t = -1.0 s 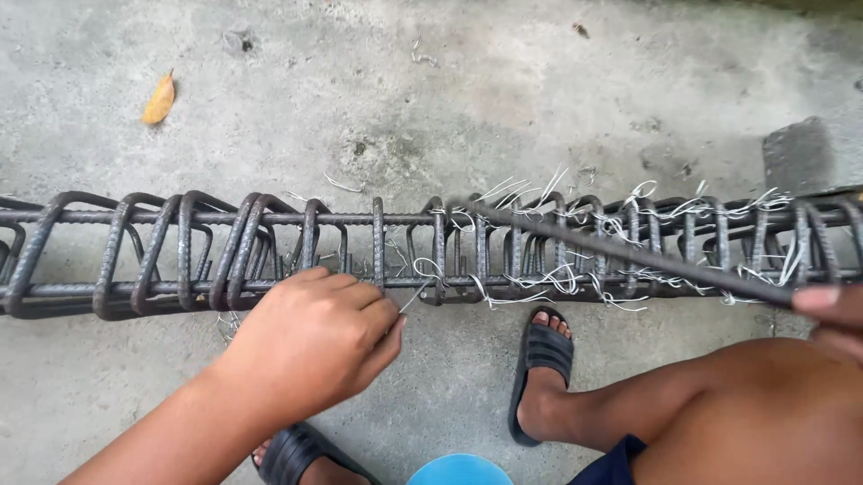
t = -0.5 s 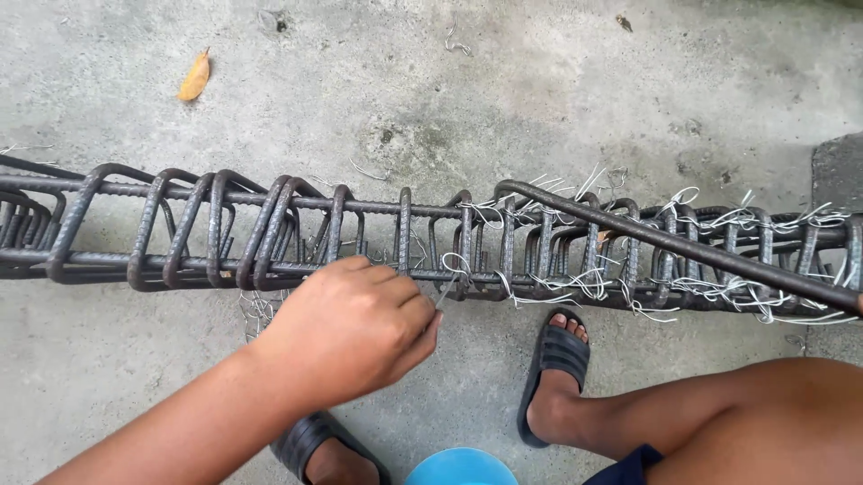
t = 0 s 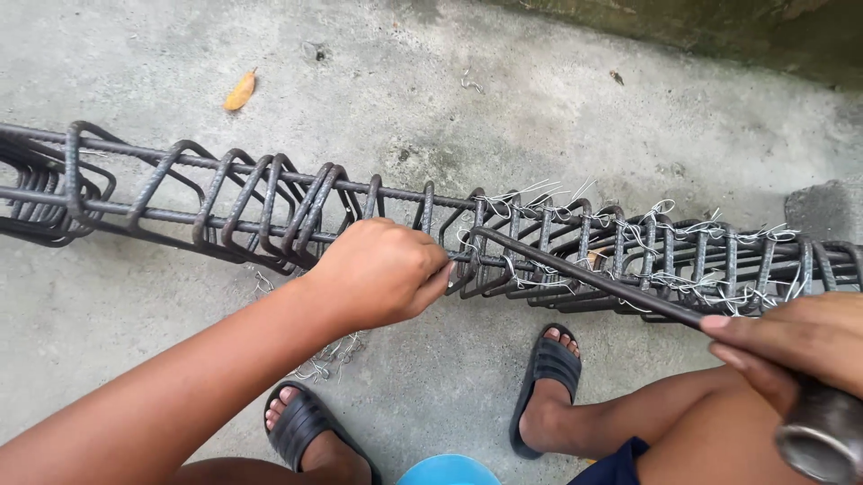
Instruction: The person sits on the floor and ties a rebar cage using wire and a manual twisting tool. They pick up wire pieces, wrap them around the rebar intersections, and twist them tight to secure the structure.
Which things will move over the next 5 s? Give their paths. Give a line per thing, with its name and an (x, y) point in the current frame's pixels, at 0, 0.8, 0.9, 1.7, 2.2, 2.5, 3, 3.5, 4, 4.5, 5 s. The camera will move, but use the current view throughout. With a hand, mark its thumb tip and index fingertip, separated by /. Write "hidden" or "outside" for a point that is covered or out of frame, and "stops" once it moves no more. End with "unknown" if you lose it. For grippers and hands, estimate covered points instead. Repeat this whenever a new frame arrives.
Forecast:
metal T-handle wire twisting tool: (647, 302) hidden hidden (572, 136) (479, 106) (416, 147) (260, 214) (270, 283) (434, 289) (438, 352) (473, 357)
looped silver tie wire: (462, 245) (472, 243) (472, 240) (483, 246) (486, 236) (499, 242) (499, 250) (498, 257) (493, 246) (488, 247) (488, 260)
left hand: (443, 270)/(419, 274) (465, 281)/(439, 281) (467, 281)/(444, 286) (459, 269)/(438, 274) (468, 260)/(448, 263) (476, 272)/(466, 270) (482, 284)/(474, 283) (465, 400)/(440, 380) (423, 319)/(417, 317) (468, 284)/(483, 256) (470, 266)/(462, 266)

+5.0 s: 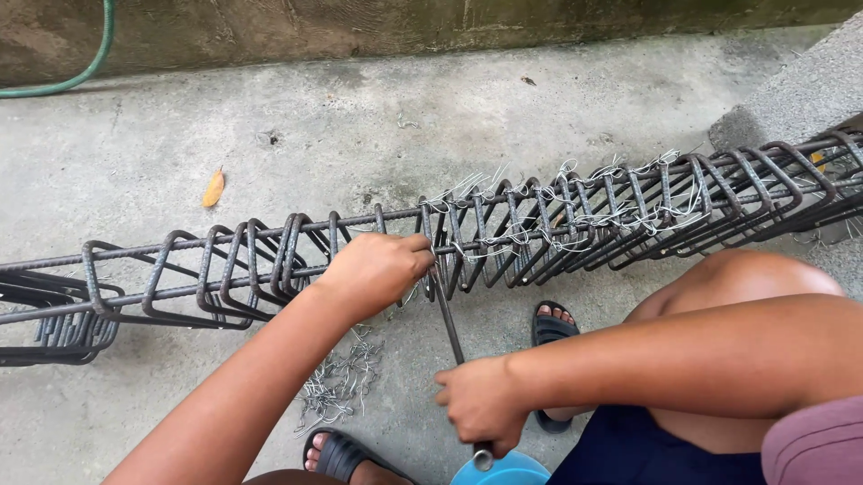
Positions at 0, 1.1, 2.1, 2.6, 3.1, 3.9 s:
metal T-handle wire twisting tool: (456, 348) (479, 283) (426, 345) (510, 381) (466, 163) (424, 161)
left hand: (418, 264)/(413, 267) (416, 262)/(411, 268) (420, 254)/(407, 262) (419, 269)/(406, 261) (424, 276)/(432, 221) (434, 274)/(436, 221)
right hand: (489, 454)/(491, 426) (519, 309)/(523, 313) (426, 470)/(397, 462) (446, 454)/(411, 427) (460, 162)/(456, 142) (415, 164)/(434, 166)

